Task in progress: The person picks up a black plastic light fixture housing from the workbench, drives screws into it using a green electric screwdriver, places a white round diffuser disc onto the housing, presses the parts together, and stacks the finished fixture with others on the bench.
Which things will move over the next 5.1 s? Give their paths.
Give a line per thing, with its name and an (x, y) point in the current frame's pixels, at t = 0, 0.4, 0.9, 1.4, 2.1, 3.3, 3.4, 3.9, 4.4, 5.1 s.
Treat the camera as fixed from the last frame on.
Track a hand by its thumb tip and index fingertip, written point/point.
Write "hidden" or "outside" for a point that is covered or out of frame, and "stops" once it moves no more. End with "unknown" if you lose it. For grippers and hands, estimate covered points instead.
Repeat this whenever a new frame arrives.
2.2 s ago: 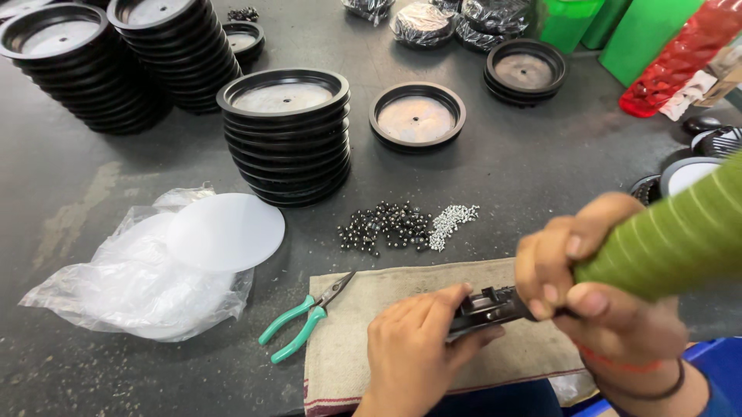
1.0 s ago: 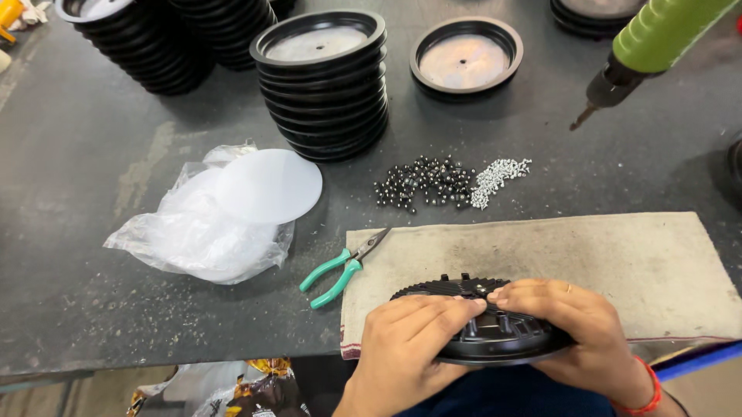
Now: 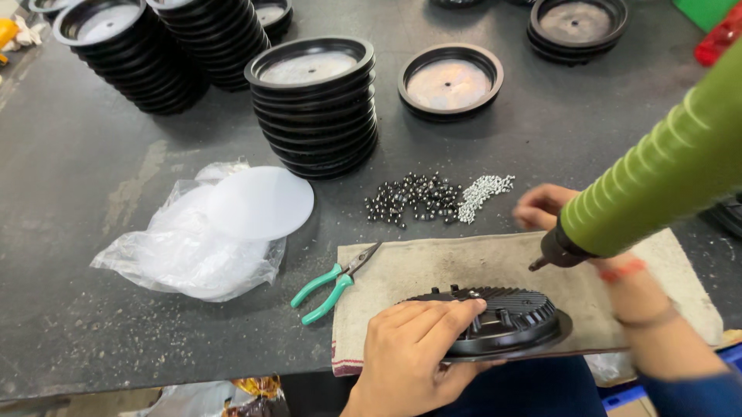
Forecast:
green electric screwdriver: (661, 174) (661, 174) (661, 174) (661, 174) (661, 174) (661, 174) (633, 58) (705, 253) (697, 245) (671, 183)
black round fixture with white diffuser: (485, 324) (489, 324) (492, 304) (491, 316) (490, 319) (502, 301) (503, 299) (516, 293) (520, 285) (516, 281)
small silver screw: hidden hidden (508, 314) (510, 324) (512, 336) (505, 313) (507, 310) (522, 300) (526, 289) (513, 281)
left hand: (493, 362)/(479, 303) (507, 359)/(490, 298) (489, 331)/(479, 275) (481, 348)/(487, 295) (485, 351)/(489, 294) (496, 331)/(485, 276) (501, 330)/(487, 275) (521, 322)/(498, 266) (523, 316)/(499, 263) (516, 305)/(487, 258)
right hand: (518, 210)/(516, 204) (549, 348)/(539, 329) (530, 324)/(515, 317) (543, 354)/(513, 335) (532, 345)/(516, 336) (563, 163)/(623, 80) (556, 131)/(592, 70) (724, 230)/(721, 225) (697, 233)/(702, 187) (635, 192)/(650, 141)

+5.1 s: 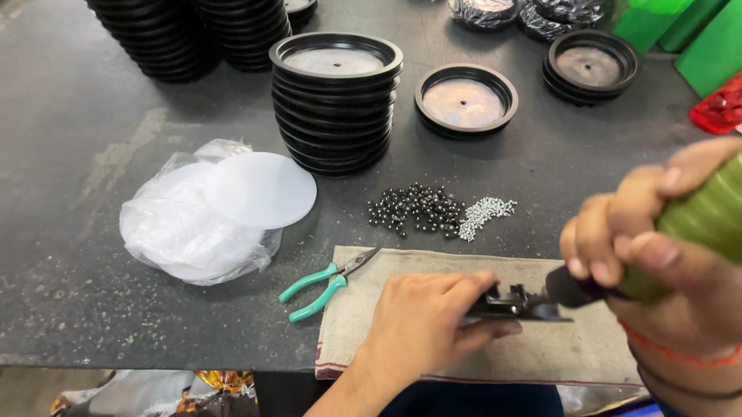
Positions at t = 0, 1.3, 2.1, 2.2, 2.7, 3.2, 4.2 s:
green electric screwdriver: (678, 237) (612, 294) stops
black round fixture with white diffuser: (501, 307) outside outside stops
black round fixture housing: (466, 98) (466, 98) (466, 98) (466, 98) (466, 98) (466, 98) (443, 113)
left hand: (513, 334)/(490, 283) (410, 310)/(405, 280) (355, 406)/(347, 385) (348, 409)/(343, 394) (313, 407)/(307, 408) (269, 373)/(265, 370) (466, 145)/(469, 140)
right hand: (657, 243)/(677, 197) (721, 281)/outside (581, 323)/(589, 324) (579, 322)/(588, 325) (573, 319)/(584, 324) (586, 260)/(587, 259) (548, 271)/(550, 267)

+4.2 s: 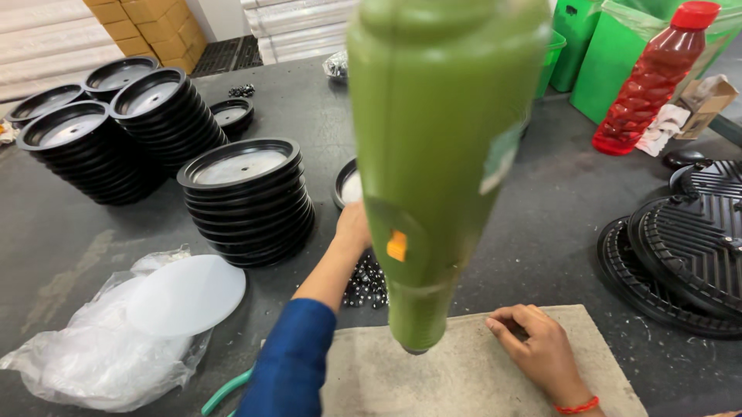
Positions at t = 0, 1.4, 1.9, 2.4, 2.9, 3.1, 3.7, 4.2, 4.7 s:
green electric screwdriver: (435, 162) (472, 279) (460, 308) (459, 306) (446, 315) (446, 295) (469, 303) (462, 307) (452, 308)
black round fixture housing: (354, 185) (389, 394) (389, 394) (389, 394) (389, 394) (389, 394) (392, 398) stops
small dark screw: hidden hidden hidden hidden (338, 306) (350, 309) (402, 366) (404, 371) (406, 372)
left hand: (386, 209)/(391, 203) (333, 322)/(335, 309) (336, 325)/(333, 306) (332, 320)/(325, 313) (327, 313)/(323, 303) (337, 320)/(333, 311) (388, 376)/(386, 371) (384, 387)/(387, 376) (385, 385)/(388, 375)
right hand: (493, 323)/(496, 318) (418, 317)/(424, 296) (426, 333)/(430, 316) (421, 331)/(427, 318) (396, 343)/(406, 320) (392, 336)/(402, 316) (421, 326)/(434, 314) (408, 335)/(421, 316) (406, 332)/(418, 316)

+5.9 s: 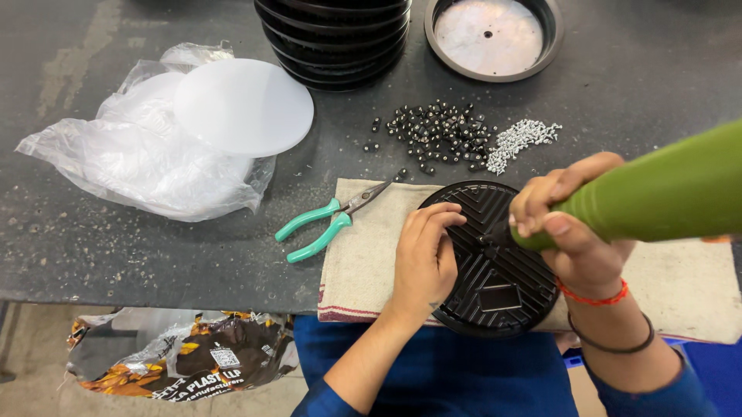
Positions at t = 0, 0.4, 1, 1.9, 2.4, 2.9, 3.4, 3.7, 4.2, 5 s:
green electric screwdriver: (643, 195) (728, 164) outside outside stops
black round fixture housing: (485, 258) (487, 270) (504, 243) (507, 259) (507, 259) (481, 239) (571, 309) (574, 316) (570, 317) (545, 281)
white round diffuser disc: (243, 108) (243, 108) (243, 108) (469, 290) (533, 305) (573, 295) (612, 373) (611, 374) (598, 351) (580, 321)
left hand: (444, 237)/(460, 219) (459, 342)/(487, 291) (443, 195)/(433, 170) (400, 319)/(398, 305) (482, 327)/(490, 296) (438, 222)/(437, 197) (589, 415)/(582, 319) outside/(595, 319) (574, 412)/(578, 326) (532, 350)/(541, 286)
right hand: (555, 214)/(565, 195) (679, 189)/(663, 161) (664, 202)/(642, 201) (578, 291)/(597, 244) (591, 315)/(605, 293) (656, 296)/(673, 280) (576, 326)/(648, 308) (573, 335)/(655, 336) (580, 331)/(655, 334) (549, 292)/(627, 292)

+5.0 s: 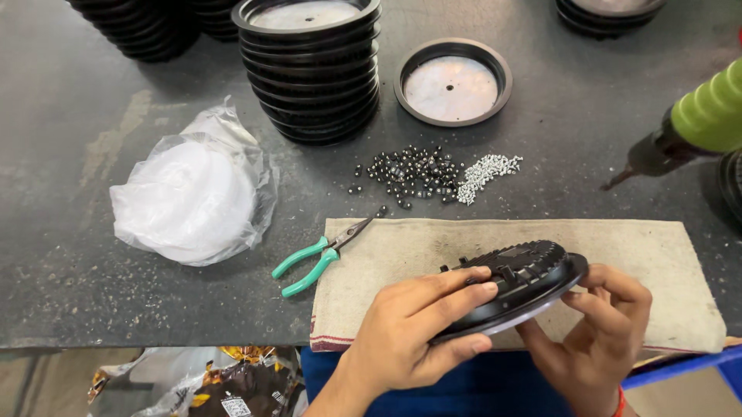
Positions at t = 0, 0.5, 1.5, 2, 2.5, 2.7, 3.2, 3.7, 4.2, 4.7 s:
black round fixture housing: (508, 290) (509, 295) (501, 320) (512, 315) (514, 304) (513, 309) (510, 305) (512, 301) (516, 291) (514, 288)
small silver screw: hidden hidden hidden hidden hidden hidden hidden (553, 309) (530, 297) (533, 295)
left hand: (488, 347)/(487, 288) (490, 362)/(489, 299) (499, 361)/(504, 311) (525, 358)/(515, 296) (528, 349)/(513, 295) (527, 354)/(513, 301) (517, 347)/(509, 292) (511, 334)/(510, 281) (503, 319)/(510, 266) (508, 320)/(507, 265)
right hand: (518, 302)/(575, 292) (515, 313)/(578, 300) (526, 336)/(539, 291) (552, 198)/(538, 193) (508, 172)/(507, 166) (508, 175)/(508, 166) (518, 182)/(521, 170) (583, 326)/(569, 302) (567, 321)/(539, 307) (572, 310)/(534, 299)

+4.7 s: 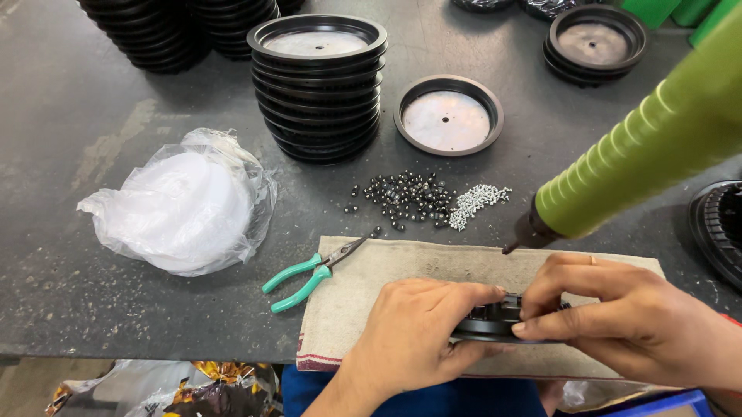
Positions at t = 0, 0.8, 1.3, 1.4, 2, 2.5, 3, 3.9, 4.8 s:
green electric screwdriver: (649, 139) (715, 332) (706, 333) (705, 332) (698, 311) (719, 194) (657, 146) stops
black round fixture housing: (499, 319) (513, 316) (515, 316) (514, 315) (516, 298) (480, 292) (463, 295) (462, 338) (477, 351)
small silver screw: (517, 326) (535, 331) (535, 329) (534, 328) (537, 307) hidden hidden hidden hidden
left hand: (492, 350)/(493, 295) (507, 352)/(504, 293) (511, 352)/(507, 293) (515, 352)/(507, 292) (523, 327)/(505, 277) (463, 322)/(439, 274) (424, 323)/(413, 268) (468, 375)/(458, 316) (486, 398)/(471, 328)
right hand: (553, 343)/(518, 329) (684, 368)/outside outside outside (725, 308)/(734, 314) (685, 257)/(675, 188) (503, 328)/(510, 283) (520, 223)/(515, 216) (473, 219)/(473, 216)

